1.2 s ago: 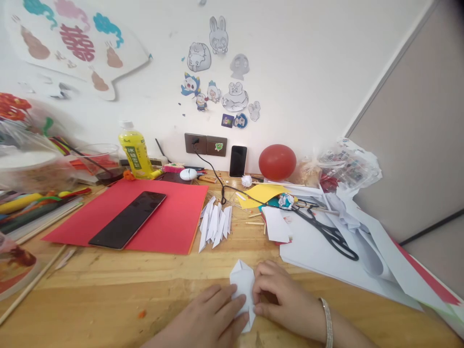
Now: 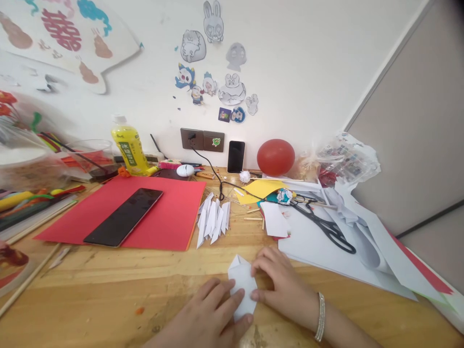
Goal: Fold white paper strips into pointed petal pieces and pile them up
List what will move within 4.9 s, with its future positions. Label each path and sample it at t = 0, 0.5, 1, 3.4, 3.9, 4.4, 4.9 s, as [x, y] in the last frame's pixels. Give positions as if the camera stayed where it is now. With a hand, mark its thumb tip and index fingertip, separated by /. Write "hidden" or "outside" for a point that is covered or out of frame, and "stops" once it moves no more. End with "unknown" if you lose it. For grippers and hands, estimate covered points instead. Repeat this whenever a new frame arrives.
white folded paper petal: [241, 287] [239, 297] [252, 314] [253, 309] [253, 308] [252, 312] [251, 311]
left hand: [247, 322]/[251, 317] [247, 346]/[259, 336] [237, 327]/[244, 316] [242, 319]/[244, 317] [244, 320]/[246, 315] [238, 324]/[242, 311] [237, 323]/[240, 311]
right hand: [252, 297]/[254, 280] [249, 289]/[257, 269] [246, 280]/[251, 277] [253, 282]/[245, 281] [251, 286]/[241, 277] [247, 284]/[244, 294] [250, 287]/[239, 285]

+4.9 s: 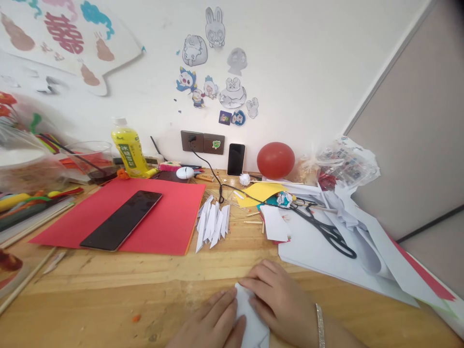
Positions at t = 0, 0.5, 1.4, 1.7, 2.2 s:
left hand: [237, 330]/[240, 317] [229, 329]/[241, 307] [228, 328]/[235, 291] [233, 330]/[238, 296] [233, 339]/[240, 293]
right hand: [250, 293]/[239, 290] [245, 291]/[245, 302] [249, 280]/[248, 293] [247, 280]/[246, 292] [249, 293]/[248, 303]

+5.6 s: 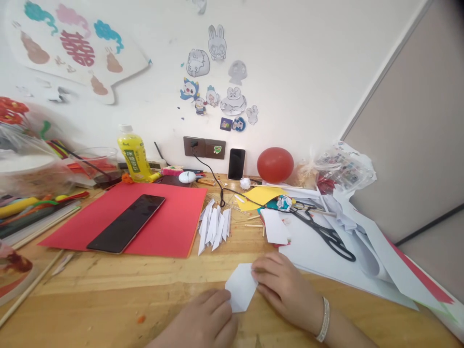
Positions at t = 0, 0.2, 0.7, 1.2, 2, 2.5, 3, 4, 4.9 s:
white folded paper petal: [241, 287] [236, 291] [233, 286] [233, 278] [232, 277] [231, 274] [233, 278] [239, 283] [236, 277]
left hand: [233, 318]/[231, 329] [225, 301]/[223, 316] [216, 297]/[220, 316] [216, 278]/[218, 293] [213, 276]/[213, 284] [210, 273]/[210, 284] unknown
right hand: [259, 279]/[251, 284] [253, 301]/[248, 301] [247, 293]/[243, 300] [253, 284]/[252, 291] [236, 289]/[230, 287] [254, 286]/[245, 290] [241, 317]/[226, 310] [250, 283]/[246, 286] [252, 275]/[255, 283]

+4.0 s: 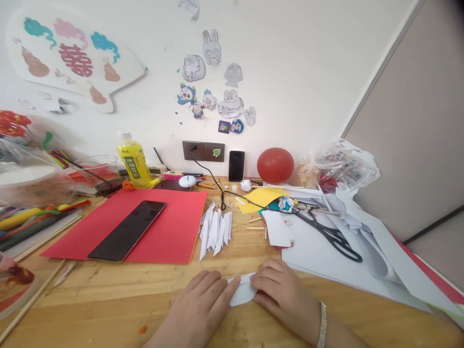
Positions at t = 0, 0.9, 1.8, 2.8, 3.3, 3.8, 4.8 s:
white folded paper petal: [242, 289] [240, 283] [238, 282] [243, 295] [243, 291] [242, 297] [238, 302]
left hand: [225, 295]/[239, 285] [220, 282]/[224, 297] [219, 294]/[227, 295] [232, 306]/[236, 321] [225, 289]/[226, 294] [226, 296]/[234, 300] [231, 303]/[222, 327]
right hand: [254, 289]/[250, 292] [256, 280]/[259, 288] [246, 288]/[240, 288] [253, 295]/[249, 305] [253, 284]/[260, 287] [248, 300]/[251, 295] [257, 313]/[248, 300]

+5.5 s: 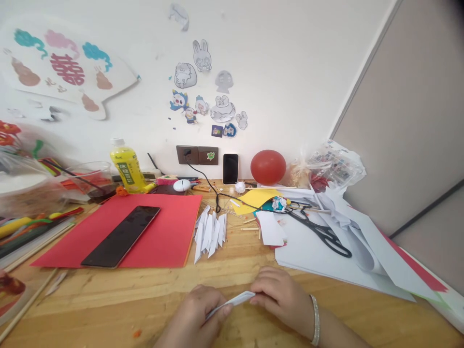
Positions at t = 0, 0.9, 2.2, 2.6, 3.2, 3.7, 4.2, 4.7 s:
white folded paper petal: [232, 303] [232, 304] [236, 288] [237, 289] [235, 311] [238, 299] [231, 277] [198, 238]
left hand: [227, 302]/[213, 329] [228, 305]/[218, 332] [224, 290]/[221, 307] [220, 288]/[221, 307] [224, 308]/[221, 326] [222, 306]/[228, 313] [214, 283]/[217, 290] [188, 235]/[198, 239]
right hand: [250, 304]/[250, 303] [249, 311]/[241, 308] [258, 285]/[252, 291] [258, 286]/[251, 292] [245, 309]/[242, 313] [251, 291]/[245, 288] [258, 275]/[251, 270] [260, 271]/[248, 263]

